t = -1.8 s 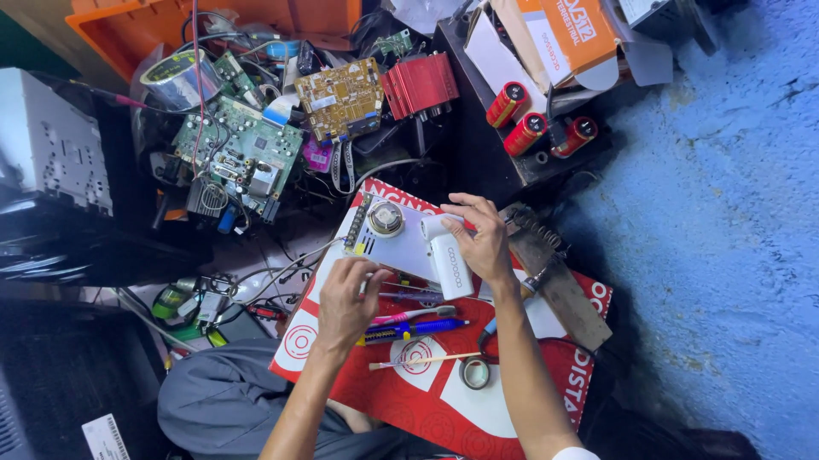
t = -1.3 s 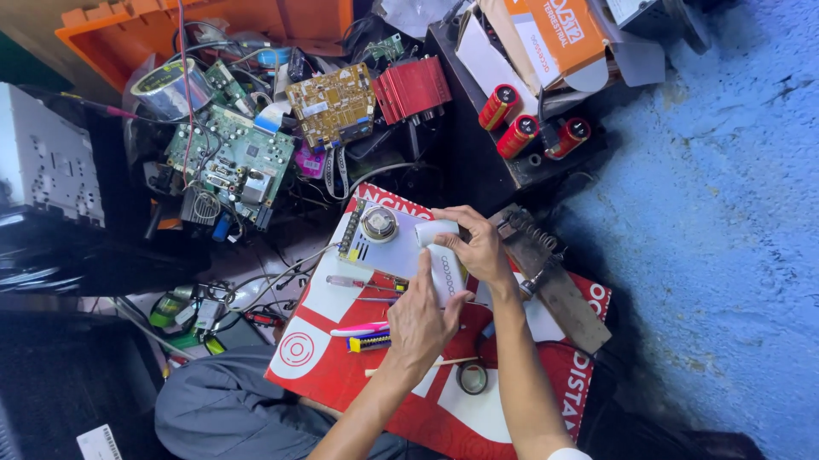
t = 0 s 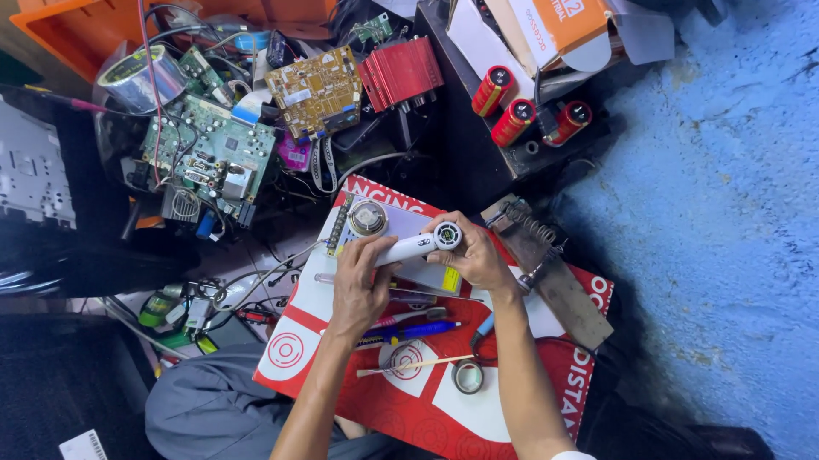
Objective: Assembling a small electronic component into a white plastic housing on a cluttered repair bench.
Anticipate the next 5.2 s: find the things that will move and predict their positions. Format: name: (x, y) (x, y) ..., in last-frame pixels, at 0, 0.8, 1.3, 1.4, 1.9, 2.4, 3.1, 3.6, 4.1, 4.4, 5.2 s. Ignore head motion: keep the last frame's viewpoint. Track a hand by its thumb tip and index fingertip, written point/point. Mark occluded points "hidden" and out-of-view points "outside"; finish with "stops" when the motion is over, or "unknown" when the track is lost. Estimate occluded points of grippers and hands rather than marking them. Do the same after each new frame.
white fan handle housing: (402, 249) (400, 248) (403, 188) (409, 182) (389, 192) (412, 199) (411, 197) (416, 203) (418, 202) (421, 203) (438, 212)
white cylindrical fan head: (447, 236) (449, 232) (460, 206) (472, 195) (448, 189) (475, 190) (478, 192) (483, 198) (485, 200) (484, 200) (486, 209)
left hand: (399, 262)/(397, 238) (395, 258)/(391, 231) (388, 177)/(380, 149) (402, 187)/(397, 152) (389, 212)/(390, 186) (412, 218)/(422, 188) (410, 220)/(420, 189) (415, 225)/(424, 195) (415, 220)/(427, 192) (419, 219)/(431, 191) (433, 225)/(443, 199)
right hand: (426, 259)/(427, 229) (428, 255)/(428, 220) (431, 223)/(459, 172) (437, 209)/(463, 173) (427, 214)/(441, 177) (456, 216)/(462, 177) (479, 209)/(467, 166) (479, 223)/(471, 174) (490, 214)/(473, 170) (498, 209)/(483, 159) (491, 228)/(479, 174)

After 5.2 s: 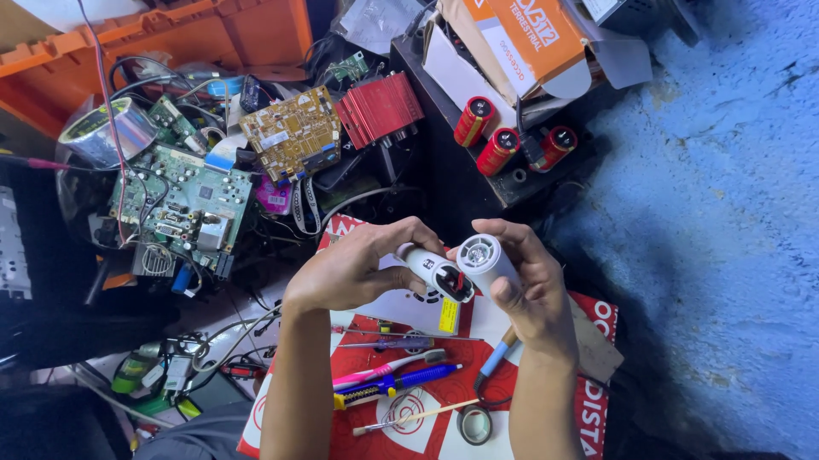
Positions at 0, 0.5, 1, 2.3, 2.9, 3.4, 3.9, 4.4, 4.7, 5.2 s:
white fan handle housing: (434, 271) (443, 275) (434, 278) (502, 242) (517, 260) (512, 256) (521, 254) (524, 253) (526, 251) (519, 261)
white cylindrical fan head: (488, 266) (491, 282) (477, 313) (484, 302) (464, 286) (467, 282) (481, 288) (468, 281) (477, 278) (465, 250)
left hand: (430, 286)/(439, 256) (437, 278)/(453, 259) (425, 279)/(452, 261) (491, 347)/(470, 271) (455, 317)/(482, 269) (471, 320)/(480, 245) (495, 319)/(486, 265) (458, 255)/(478, 255) (468, 352)/(488, 241) (457, 256)/(470, 201)
right hand: (496, 290)/(475, 225) (476, 327)/(481, 247) (517, 284)/(467, 265) (490, 250)/(499, 226) (484, 277)/(522, 239) (484, 267)/(523, 232) (495, 258)/(536, 233) (490, 261)/(537, 235) (498, 261)/(542, 235) (476, 268)/(522, 239)

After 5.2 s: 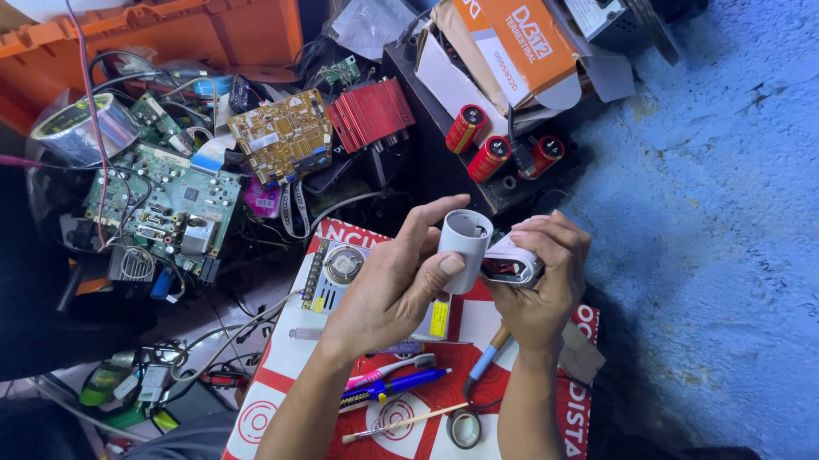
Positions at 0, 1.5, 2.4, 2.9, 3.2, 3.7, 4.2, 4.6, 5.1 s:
white fan handle housing: (512, 262) (541, 264) (524, 271) (516, 268) (516, 269) (509, 270) (532, 275) stops
white cylindrical fan head: (462, 250) (473, 289) (470, 308) (471, 304) (463, 298) (468, 310) (480, 313) (472, 294) (470, 298)
left hand: (456, 256)/(466, 203) (456, 316)/(491, 262) (463, 333)/(469, 296) (487, 317)/(480, 292) (492, 295)/(482, 283) (486, 298)/(472, 303) (501, 356)/(486, 294) (473, 316)/(476, 281) (480, 329)/(479, 281)
right hand: (470, 269)/(515, 240) (492, 244)/(528, 243) (474, 259)/(512, 242) (478, 248)/(508, 240) (487, 241)/(507, 237) (486, 268)/(499, 235) (492, 248)/(533, 241) (505, 249)/(539, 245) (500, 262)/(533, 243)

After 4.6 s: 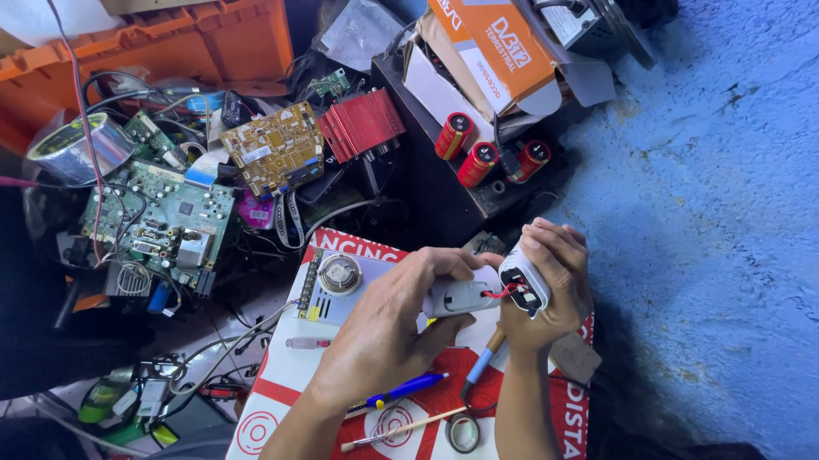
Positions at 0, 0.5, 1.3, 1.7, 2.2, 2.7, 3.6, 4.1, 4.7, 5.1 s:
white fan handle housing: (525, 279) (520, 279) (500, 281) (484, 287) (485, 286) (484, 289) (487, 284) (478, 283) stops
white cylindrical fan head: (461, 296) (458, 300) (440, 285) (428, 269) (431, 269) (432, 271) (430, 277) (417, 257) (421, 261) (433, 273)
left hand: (462, 318)/(464, 283) (468, 330)/(467, 284) (420, 262)/(443, 259) (400, 225)/(450, 236) (405, 217)/(459, 243) (408, 222)/(460, 247) (464, 327)/(442, 250) (436, 307)/(451, 277) (440, 290)/(438, 276) (435, 289)/(441, 271)
right hand: (492, 251)/(525, 246) (488, 264)/(519, 244) (462, 277)/(485, 249) (441, 288)/(463, 257) (444, 287)/(462, 257) (442, 285)/(462, 256) (457, 282)/(477, 250) (442, 290)/(458, 257) (449, 287)/(451, 252) (453, 283)/(465, 248)

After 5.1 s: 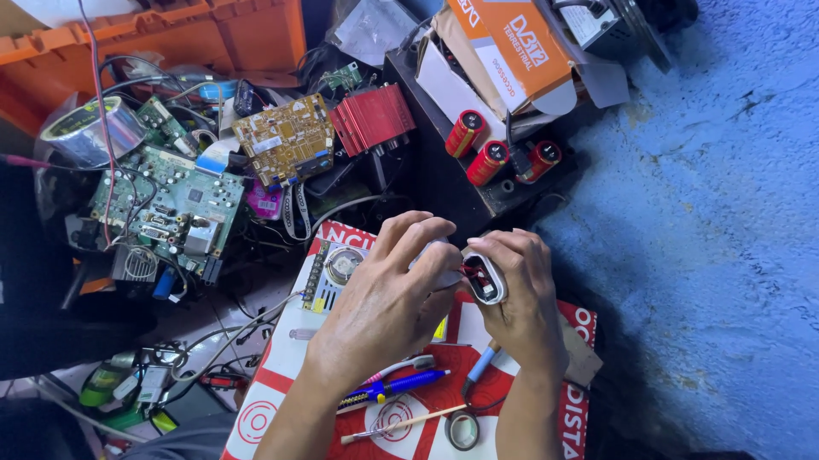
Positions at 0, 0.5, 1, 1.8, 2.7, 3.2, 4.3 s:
white fan handle housing: (482, 276) (484, 269) (482, 275) (499, 283) (518, 283) (526, 281) (527, 288)
white cylindrical fan head: (443, 266) (439, 264) (434, 249) (451, 274) (470, 274) (478, 275) (478, 266)
left hand: (445, 282)/(451, 265) (445, 292)/(449, 280) (439, 283)/(462, 266) (456, 300)/(469, 265) (476, 306)/(471, 257) (485, 307)/(477, 259) (470, 294)/(479, 255)
right hand: (461, 278)/(475, 243) (461, 280)/(474, 236) (456, 289)/(470, 242) (477, 299)/(478, 251) (478, 296)/(498, 255) (491, 296)/(507, 257) (489, 288)/(514, 256)

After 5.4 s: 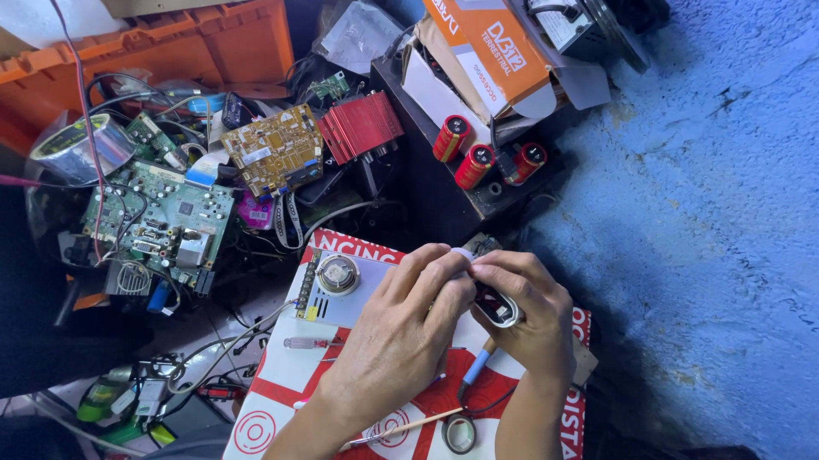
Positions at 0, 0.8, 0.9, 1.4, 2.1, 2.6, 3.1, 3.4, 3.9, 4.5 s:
white fan handle housing: (495, 303) (494, 301) (493, 299) (489, 302) (487, 301) (486, 294) (488, 293) (487, 294) (482, 304) (477, 300)
white cylindrical fan head: (459, 261) (456, 276) (453, 276) (455, 276) (458, 275) (447, 269) (443, 262) (443, 265) hidden hidden
left hand: (448, 299)/(467, 287) (461, 302)/(464, 295) (459, 301)/(460, 296) (444, 301)/(445, 292) (470, 306)/(465, 296) (464, 305)/(445, 304) (471, 311)/(465, 307) (462, 299)/(478, 294) (460, 296)/(454, 298) (447, 295)/(446, 287)
right hand: (464, 298)/(476, 270) (463, 309)/(474, 274) (462, 310)/(474, 271) (454, 327)/(467, 269) (456, 318)/(462, 272) (458, 309)/(468, 264) (460, 290)/(471, 258) (457, 296)/(469, 261) (450, 311)/(453, 275) (445, 311)/(452, 270)

